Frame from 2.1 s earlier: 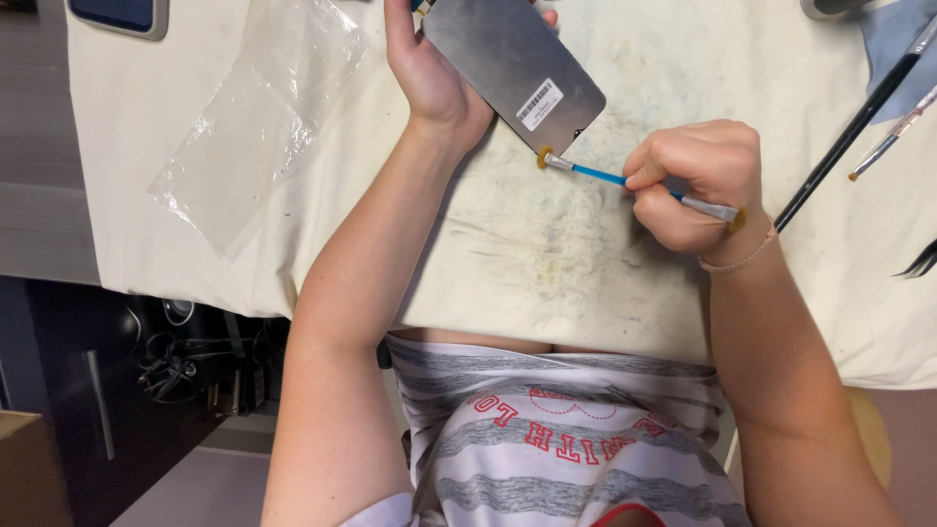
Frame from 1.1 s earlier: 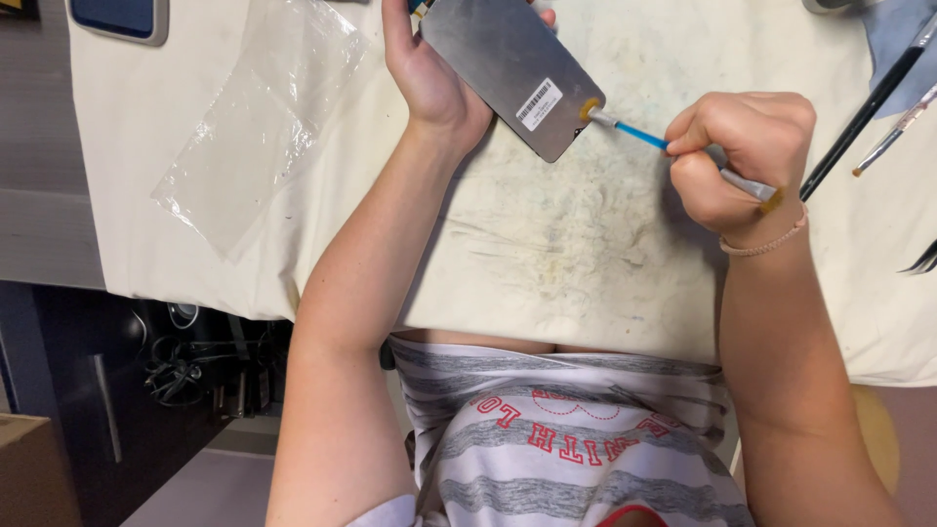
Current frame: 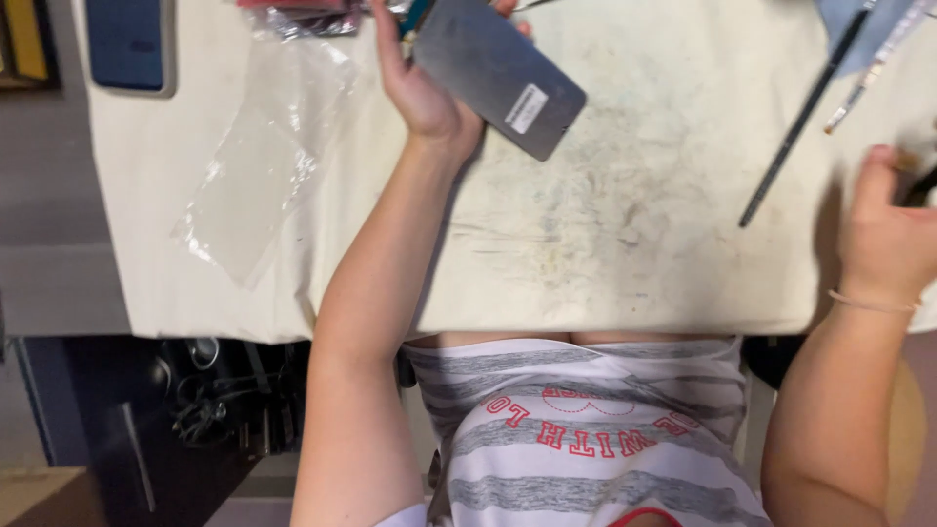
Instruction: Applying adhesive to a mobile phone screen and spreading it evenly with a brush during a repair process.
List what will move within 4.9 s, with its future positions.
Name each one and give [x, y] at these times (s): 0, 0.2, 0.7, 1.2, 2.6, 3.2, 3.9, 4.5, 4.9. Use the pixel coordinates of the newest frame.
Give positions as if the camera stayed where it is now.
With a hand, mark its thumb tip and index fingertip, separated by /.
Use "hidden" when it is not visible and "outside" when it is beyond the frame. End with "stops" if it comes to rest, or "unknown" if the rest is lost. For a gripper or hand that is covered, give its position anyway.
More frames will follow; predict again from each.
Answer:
blue double-ended brush: [919, 161] [910, 114] [885, 127] stops
long black brush: [805, 113] [805, 113] [892, 117] [707, 187] [554, 104] [532, 133] [586, 89] [566, 135] [575, 121]
left hand: [374, 7]/outside [363, 6]/outside [365, 3]/outside [361, 7]/outside [349, 11]/outside [344, 16]/outside stops
right hand: [858, 154]/[929, 123] [835, 187]/[915, 106] [845, 152]/[845, 158] [725, 195]/[747, 195] [617, 145]/[601, 128] [606, 163]/[587, 149] [652, 121]/[638, 111] [635, 152]/[617, 144] [646, 138]/[629, 131]

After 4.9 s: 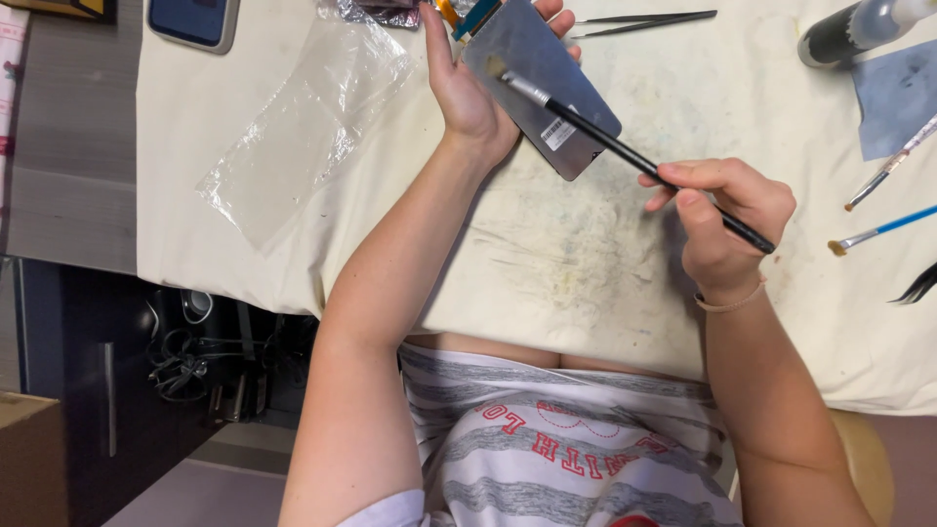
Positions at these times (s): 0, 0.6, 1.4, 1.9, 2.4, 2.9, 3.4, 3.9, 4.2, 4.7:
phone screen panel with grey metal back: [540, 88] [540, 89] [540, 87] [530, 80] stops
long black brush: [630, 155] [658, 140] [662, 168] [656, 134] [637, 154] [656, 157] [660, 159] [652, 164] [686, 147] [684, 171]
left hand: [420, 8]/[551, 6] [421, 6]/[552, 11] [420, 15]/[540, 6] [409, 9]/[534, 6] [402, 10]/[516, 1] [402, 10]/[508, 0] [396, 8]/[512, 6] [398, 5]/outside stops
right hand: [687, 184]/[671, 174] [717, 177]/[698, 165] [721, 183]/[701, 178] [712, 167]/[700, 160] [694, 188]/[679, 181] [713, 174]/[697, 170] [716, 178]/[699, 175] [709, 188]/[693, 186] [743, 177]/[725, 171] [736, 185]/[717, 198]

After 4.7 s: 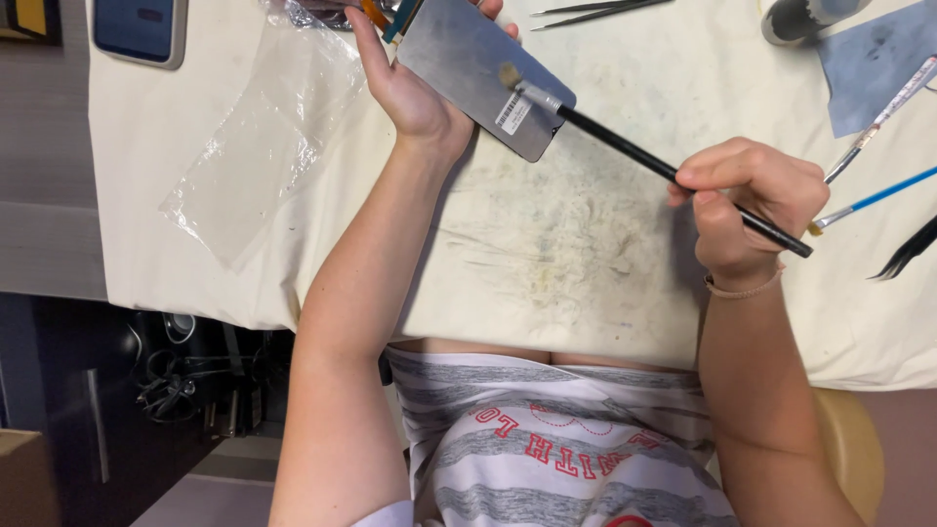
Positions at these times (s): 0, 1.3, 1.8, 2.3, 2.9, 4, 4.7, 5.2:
long black brush: [653, 162] [692, 176] [702, 176] [700, 182] [700, 198] [698, 206] [672, 206] [669, 217]
left hand: [345, 12]/outside [356, 11]/[463, 2] [358, 14]/outside [365, 19]/[467, 12] [360, 92]/[433, 89] [347, 119]/[409, 115] stops
right hand: [705, 174]/[688, 188] [743, 205]/[723, 197] [754, 200]/[734, 192] [744, 203]/[734, 202] [724, 209]/[719, 212] [727, 212]/[730, 227] [707, 218]/[708, 232] [703, 219]/[699, 238]

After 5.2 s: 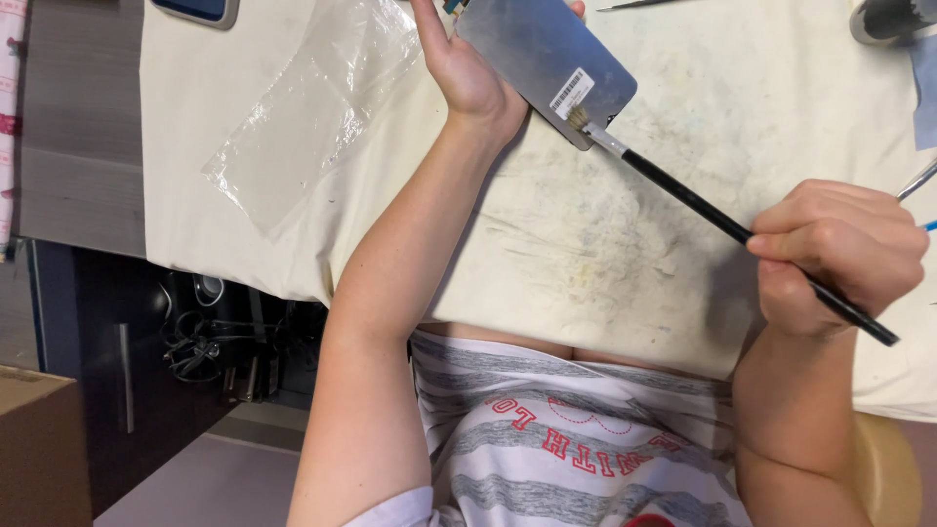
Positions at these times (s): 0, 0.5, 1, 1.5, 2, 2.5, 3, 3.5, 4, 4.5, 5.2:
phone screen panel with grey metal back: [545, 60] [548, 58] [547, 58] [554, 61] [546, 59] [549, 57] [552, 62] [561, 66] [596, 72] [708, 60] [711, 64]
blue double-ended brush: [931, 225] [931, 225] [931, 225] [931, 225] [931, 225] [931, 225] [931, 225] [931, 225] [931, 225] [931, 225] outside
long black brush: [729, 225] [728, 229] [741, 227] [758, 197] [762, 178] [716, 193] [672, 178] [667, 119] outside outside outside
left hand: [394, 101]/[449, 102] [391, 103]/[444, 105] [398, 106]/[446, 111] [388, 104]/[433, 109] [395, 101]/[437, 108] outside outside outside [566, 1]/[551, 22] [633, 89]/[630, 72] [629, 105]/[680, 34]
right hand: [767, 231]/[760, 250] [764, 227]/[757, 257] [784, 229]/[787, 244] [819, 237]/[813, 231] [811, 217]/[803, 211] [783, 215]/[771, 215] [736, 199]/[729, 208] [702, 168]/[702, 157] outside outside outside

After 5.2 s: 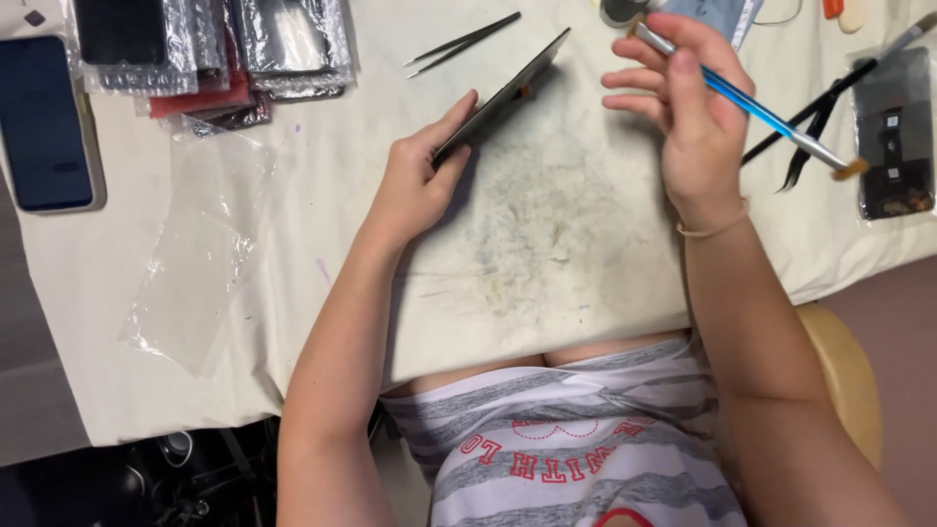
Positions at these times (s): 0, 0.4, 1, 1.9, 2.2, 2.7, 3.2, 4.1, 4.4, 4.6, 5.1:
blue double-ended brush: [744, 101] [706, 60] [704, 59] [691, 54] [655, 98] [603, 154] [516, 250] [617, 126] [636, 105] [658, 85] [699, 35]
left hand: [457, 150]/[466, 86] [460, 153]/[479, 94] [459, 160]/[487, 107] [473, 162]/[495, 112] [472, 162]/[493, 109] [470, 165]/[490, 109] [456, 176]/[490, 109] [465, 155]/[491, 101] stops
right hand: [679, 49]/[655, 33] [604, 34]/[591, 37] [580, 40]/[577, 31] [564, 53]/[560, 58] [538, 82]/[536, 84] [492, 133]/[488, 129] [460, 177]/[449, 166] [523, 85]/[514, 82] [531, 74]/[526, 71] [549, 62]/[542, 59] [582, 26]/[578, 25]

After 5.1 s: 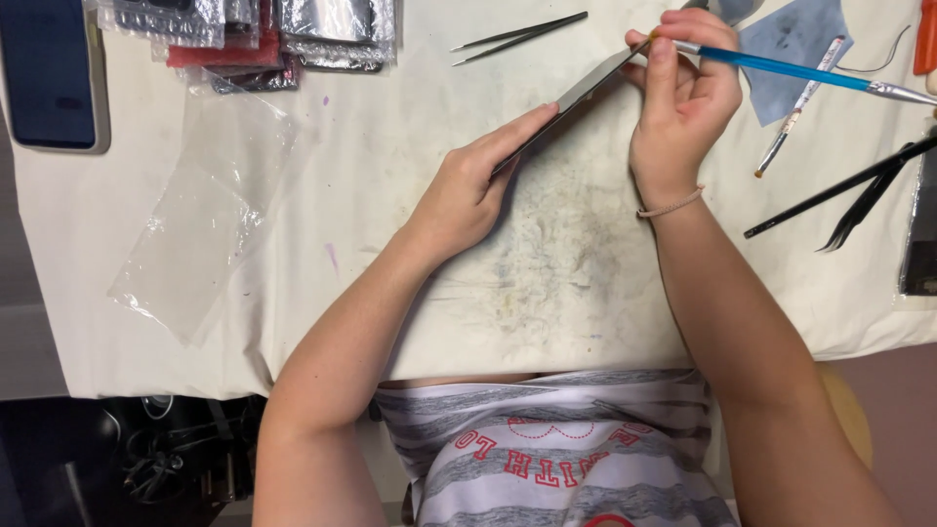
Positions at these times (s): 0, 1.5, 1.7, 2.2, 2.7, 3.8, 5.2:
blue double-ended brush: [794, 70] [650, 175] [613, 197] [582, 246] [640, 192] [777, 77] [688, 143]
left hand: [508, 160]/[552, 107] [506, 162]/[541, 103] [511, 156]/[532, 97] [500, 175]/[541, 107] stops
right hand: [665, 37]/[660, 35] [538, 135]/[533, 130] [515, 148]/[511, 145] [499, 175]/[496, 174] [529, 145]/[526, 145] [647, 42]/[640, 42] [563, 115]/[557, 114]

